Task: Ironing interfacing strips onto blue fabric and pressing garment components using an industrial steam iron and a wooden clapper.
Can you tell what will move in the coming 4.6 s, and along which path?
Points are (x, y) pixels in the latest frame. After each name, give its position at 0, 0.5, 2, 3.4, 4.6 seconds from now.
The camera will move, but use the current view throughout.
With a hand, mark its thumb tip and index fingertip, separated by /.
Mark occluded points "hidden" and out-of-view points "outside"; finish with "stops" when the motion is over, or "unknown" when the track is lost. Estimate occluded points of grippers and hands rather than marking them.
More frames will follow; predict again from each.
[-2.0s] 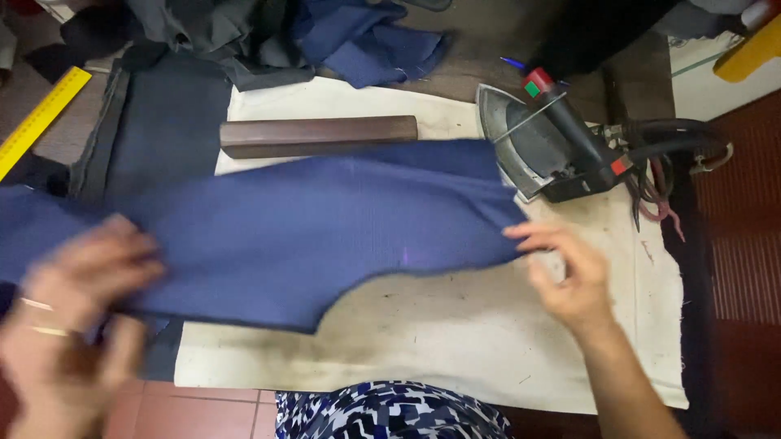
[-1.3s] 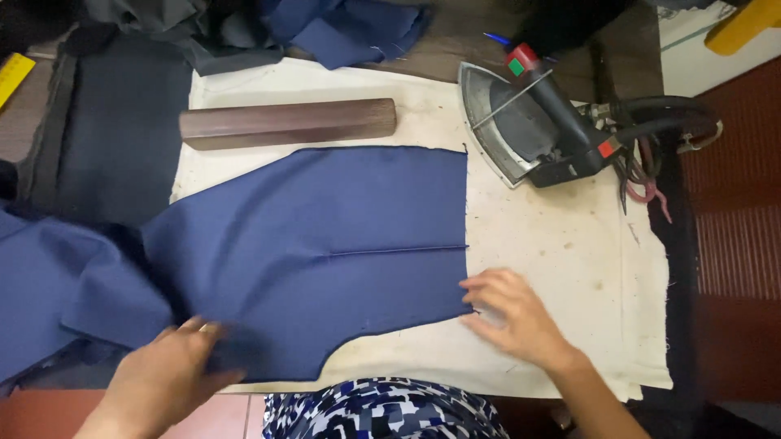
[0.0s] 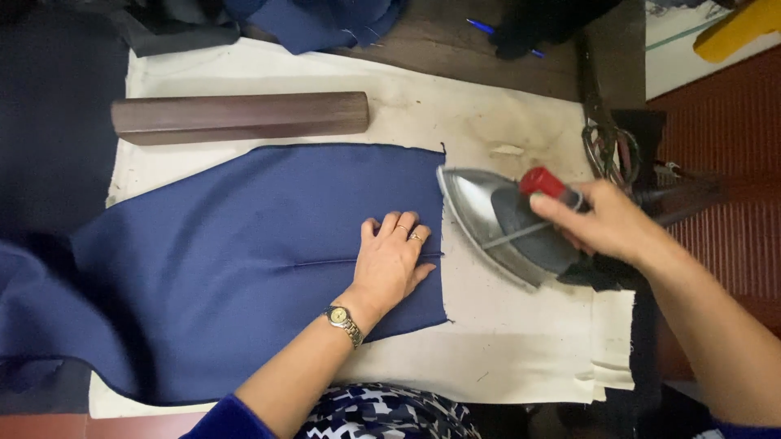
steam iron with black and red handle: (531, 232) (535, 233) (538, 199) (428, 188) (409, 157)
dark wooden clapper: (240, 117) (246, 108) (203, 72) stops
left hand: (430, 268)/(423, 234) (301, 115)/(273, 76) (256, 165)/(231, 183) (237, 192)/(239, 174) (204, 190)/(204, 189)
right hand: (535, 204)/(557, 232) (526, 211)/(557, 239) (359, 196)/(369, 163) (405, 187)/(447, 188) (373, 139)/(429, 159)

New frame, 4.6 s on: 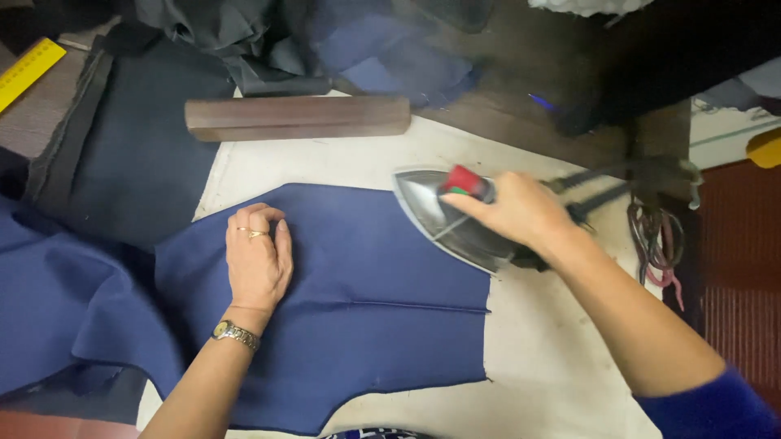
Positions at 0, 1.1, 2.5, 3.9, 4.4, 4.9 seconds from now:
steam iron with black and red handle: (476, 219) (583, 336) (532, 332) (502, 332) (460, 326) (503, 335)
left hand: (280, 222)/(279, 221) (471, 323)/(467, 280) (401, 345)/(406, 281) (375, 331)/(381, 285) (364, 338)/(368, 270) (366, 337)/(363, 257)
right hand: (448, 200)/(494, 224) (577, 312)/(598, 338) (523, 339)/(556, 350) (490, 343)/(528, 354) (443, 338)/(485, 345) (489, 343)/(520, 345)

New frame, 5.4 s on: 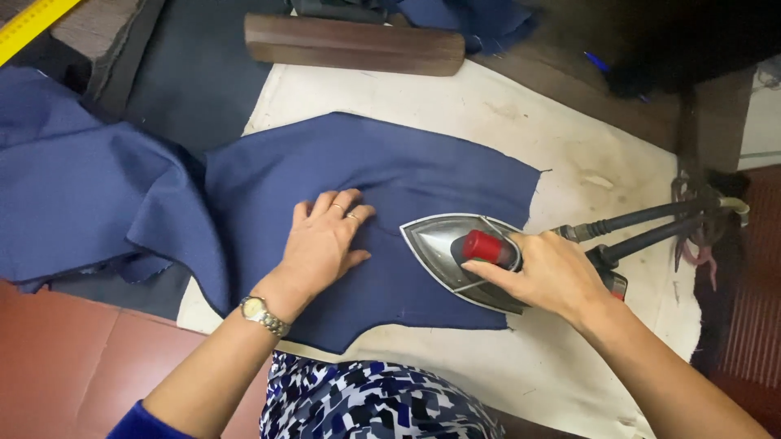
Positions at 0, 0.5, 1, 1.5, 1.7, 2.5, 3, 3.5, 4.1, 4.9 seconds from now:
steam iron with black and red handle: (491, 260) (451, 251) (454, 257) (430, 249) (406, 240) (615, 314) (645, 279) (635, 273) stops
dark wooden clapper: (354, 45) (354, 45) (354, 45) (358, 45) (359, 46) (442, 225) (461, 255) (461, 257) (474, 218) (450, 257)
left hand: (363, 259)/(370, 214) (321, 218)/(325, 175) (198, 137)/(197, 124) (329, 79)/(331, 37) (351, 73)/(351, 20) (426, 247)/(428, 202) (444, 271)/(454, 234) (450, 274)/(454, 231) (452, 239)/(444, 203) (456, 278)/(456, 236)
right hand: (470, 268)/(514, 277) (425, 259)/(468, 262) (424, 266)/(467, 265) (393, 261)/(443, 249) (364, 259)/(415, 244) (600, 293)/(614, 308) (653, 231)/(664, 275) (675, 223)/(677, 256) outside (757, 326)/(702, 323)

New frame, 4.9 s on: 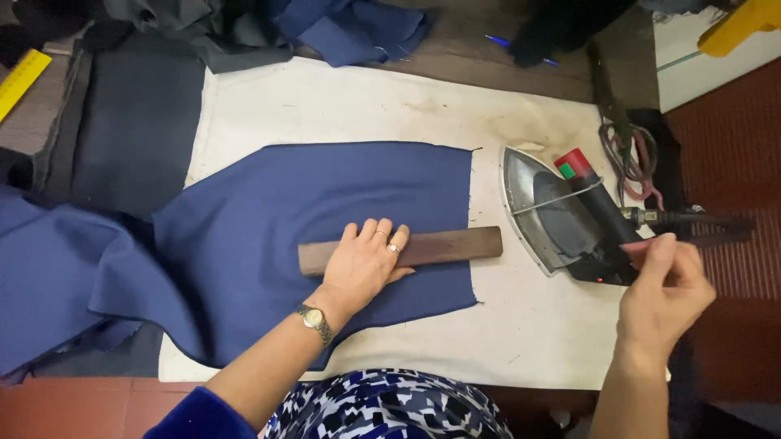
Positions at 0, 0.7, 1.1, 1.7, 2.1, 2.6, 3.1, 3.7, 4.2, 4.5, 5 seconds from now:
steam iron with black and red handle: (571, 219) (571, 219) (571, 219) (571, 219) (573, 216) (491, 228) (401, 178) (490, 244) (446, 242) (397, 240) (349, 247)
dark wooden clapper: (400, 250) (356, 183) (360, 219) (216, 113) (195, 110) (195, 110) (195, 110) (195, 110) (195, 110) (195, 110) (204, 106)
left hand: (414, 269)/(403, 230) (355, 212)/(340, 171) (386, 247)/(366, 192) (256, 135)/(229, 91) (309, 148)/(313, 127) (267, 161)/(254, 164) (222, 176)/(207, 160) (335, 253)/(330, 235) (346, 277)/(317, 218) (289, 227)/(259, 192) (204, 138)/(175, 92)
right hand: (672, 238)/(631, 249) (689, 239)/(648, 255) (659, 236)/(621, 245) (656, 206)/(651, 212) (596, 179)/(597, 196) (477, 221)/(501, 229) (372, 176)/(417, 180) (475, 236)/(508, 251) (424, 254)/(463, 255) (367, 253)/(408, 250) (302, 267)/(363, 250)

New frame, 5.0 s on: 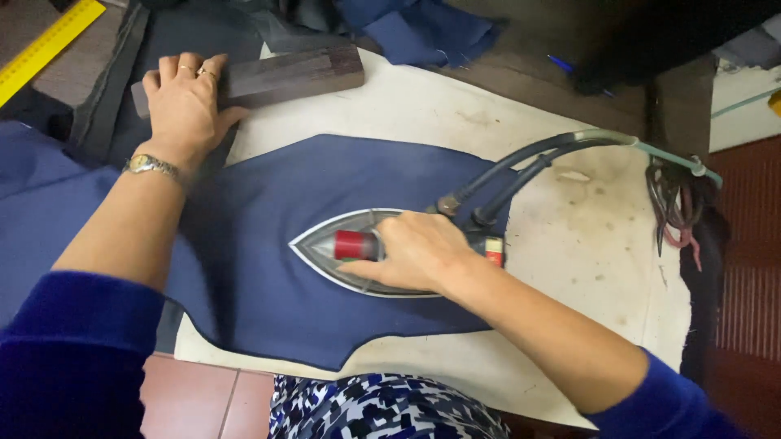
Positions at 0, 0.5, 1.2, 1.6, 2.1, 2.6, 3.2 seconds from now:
blue fabric trouser panel: (323, 244) (323, 244) (323, 244) (323, 244) (323, 244) (323, 244) (339, 238)
steam iron with black and red handle: (384, 252) (535, 287) (617, 251) (610, 223) (619, 221) stops
dark wooden clapper: (250, 80) (332, 141) (433, 255) (433, 258) (435, 281) (377, 168) (279, 92)
left hand: (245, 113)/(222, 61) (322, 172)/(307, 124) (417, 268)/(419, 227) (425, 269)/(412, 241) (417, 295)/(426, 253) (364, 196)/(364, 156) (281, 174)/(274, 150)
right hand: (338, 267)/(400, 258) (514, 292)/(546, 303) (630, 204)/(637, 232) (635, 166)/(629, 201) (711, 198)/(712, 207) (548, 184)/(549, 177) (491, 170)/(497, 161)

